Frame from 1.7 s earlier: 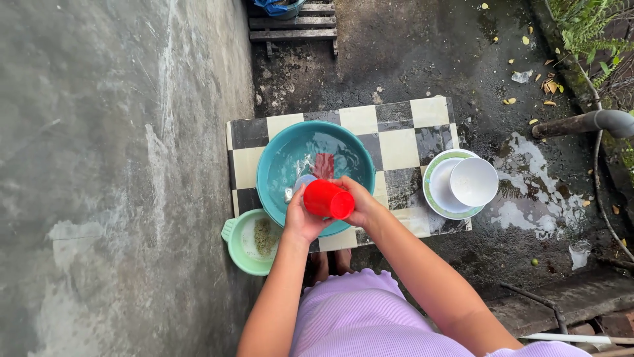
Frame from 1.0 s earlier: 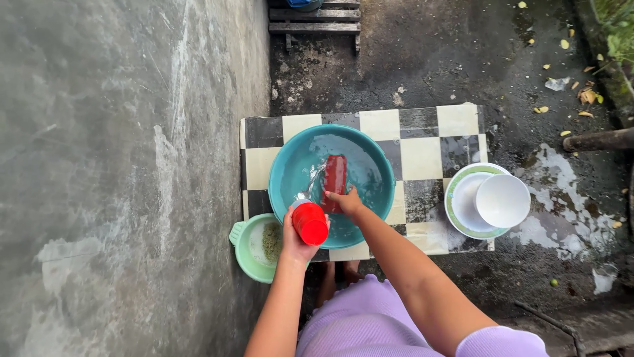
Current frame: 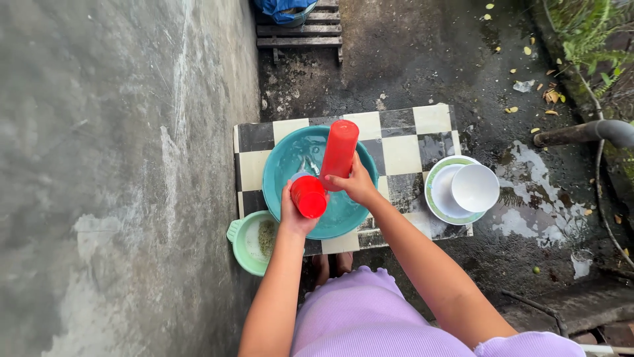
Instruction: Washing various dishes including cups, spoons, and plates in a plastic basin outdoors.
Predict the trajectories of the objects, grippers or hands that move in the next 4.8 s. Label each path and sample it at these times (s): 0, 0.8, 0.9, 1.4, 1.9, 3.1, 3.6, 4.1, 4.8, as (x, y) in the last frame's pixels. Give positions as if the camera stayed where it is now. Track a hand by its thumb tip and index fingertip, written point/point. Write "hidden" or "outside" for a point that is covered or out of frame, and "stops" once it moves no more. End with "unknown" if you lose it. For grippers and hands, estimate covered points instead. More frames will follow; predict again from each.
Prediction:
short red cup with nested white cup: (308, 195) (318, 193) (320, 193) (339, 197) (401, 199) outside outside outside outside
tall red tumbler: (339, 153) (371, 193) (380, 197) (402, 215) (483, 248) outside outside outside outside
left hand: (287, 181)/(311, 179) (298, 183)/(323, 176) (298, 184)/(322, 177) (323, 180)/(345, 177) (392, 175)/(415, 184) outside outside outside outside
right hand: (328, 178)/(339, 147) (349, 205)/(368, 165) (353, 206)/(374, 166) (375, 212)/(402, 180) (432, 236)/(479, 222) outside outside outside outside

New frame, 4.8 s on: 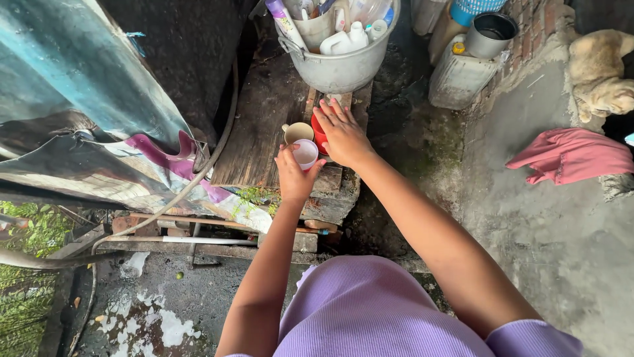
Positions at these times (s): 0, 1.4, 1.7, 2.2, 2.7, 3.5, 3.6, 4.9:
short red cup with nested white cup: (303, 154) (391, 101) (391, 101) hidden hidden hidden hidden hidden
tall red tumbler: (320, 127) (415, 126) hidden hidden hidden hidden hidden hidden
left hand: (324, 162)/(296, 146) outside outside outside outside outside outside outside
right hand: (324, 146)/(317, 108) outside/(272, 348) outside outside outside outside outside outside

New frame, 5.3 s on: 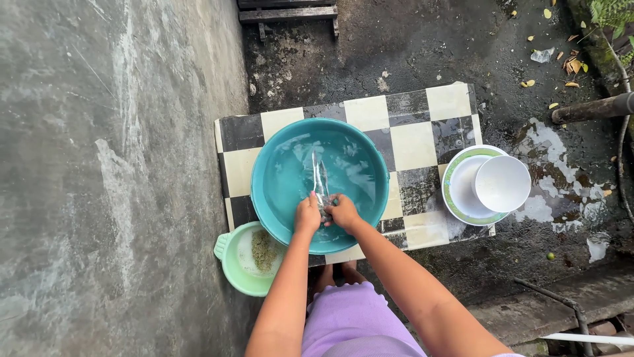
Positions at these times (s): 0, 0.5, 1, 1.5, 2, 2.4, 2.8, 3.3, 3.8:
bunch of metal spoons: (320, 185) (314, 186) (328, 191) (329, 196) (334, 201) (347, 209) (344, 218) (336, 208) (348, 199)
left hand: (313, 192)/(315, 204) (318, 196)/(322, 194) (322, 196)/(331, 200) (322, 196)/(332, 194) (328, 190)/(341, 180) (337, 198)/(350, 180) (335, 196)/(346, 194) (338, 185)/(334, 203) (348, 179)/(348, 199)
right hand: (324, 206)/(326, 199) (327, 197)/(332, 206) (330, 201)/(327, 205) (335, 212)/(334, 217) (343, 213)/(336, 213) (362, 223)/(345, 226) (367, 228)/(350, 241) (354, 220)/(346, 212) (372, 210)/(365, 199)

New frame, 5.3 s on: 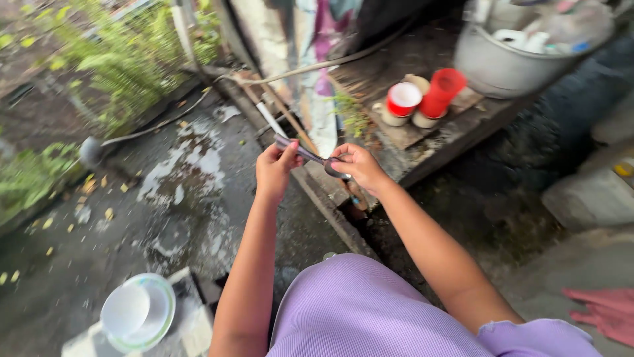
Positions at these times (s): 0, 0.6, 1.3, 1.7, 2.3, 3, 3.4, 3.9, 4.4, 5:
bunch of metal spoons: (311, 157) (415, 75) hidden hidden hidden hidden hidden hidden hidden hidden
white bowl: (126, 309) (126, 309) (126, 309) (126, 309) (126, 309) (126, 309) (126, 309) (159, 278) (132, 322) (143, 337)
green-rimmed white plate: (142, 312) (142, 312) (142, 312) (142, 312) (142, 312) (142, 312) (142, 312) (142, 312) (142, 312) (112, 333)
left hand: (292, 144)/(296, 143) (400, 80)/(402, 78) (406, 80)/(405, 74) (391, 83)/(391, 78) (274, 155)/(272, 150) (168, 352)/(166, 346) outside outside outside outside
right hand: (335, 161)/(335, 155) (408, 85)/(409, 80) (404, 89)/(406, 84) (403, 84)/(403, 80) (279, 154)/(279, 148) (173, 336)/(169, 333) (193, 331)/(187, 328) (205, 281)/(196, 270) (175, 321)/(164, 316) (182, 319)/(161, 312)

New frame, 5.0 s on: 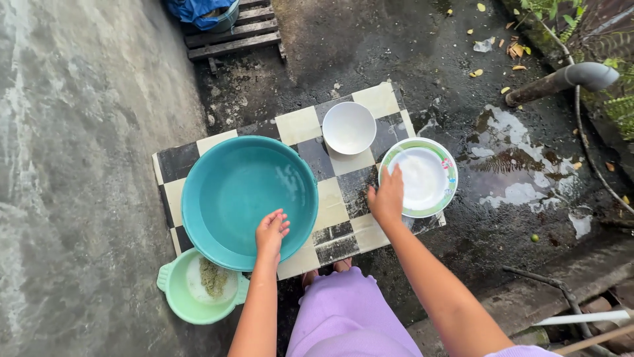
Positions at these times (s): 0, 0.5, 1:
green-rimmed white plate: (418, 178) (424, 179) (431, 191)
left hand: (278, 215)/(282, 210) (330, 198)/(333, 193) (392, 198)/(394, 190)
right hand: (372, 188)/(386, 167) (391, 208)/(397, 189) (402, 215)/(402, 203)

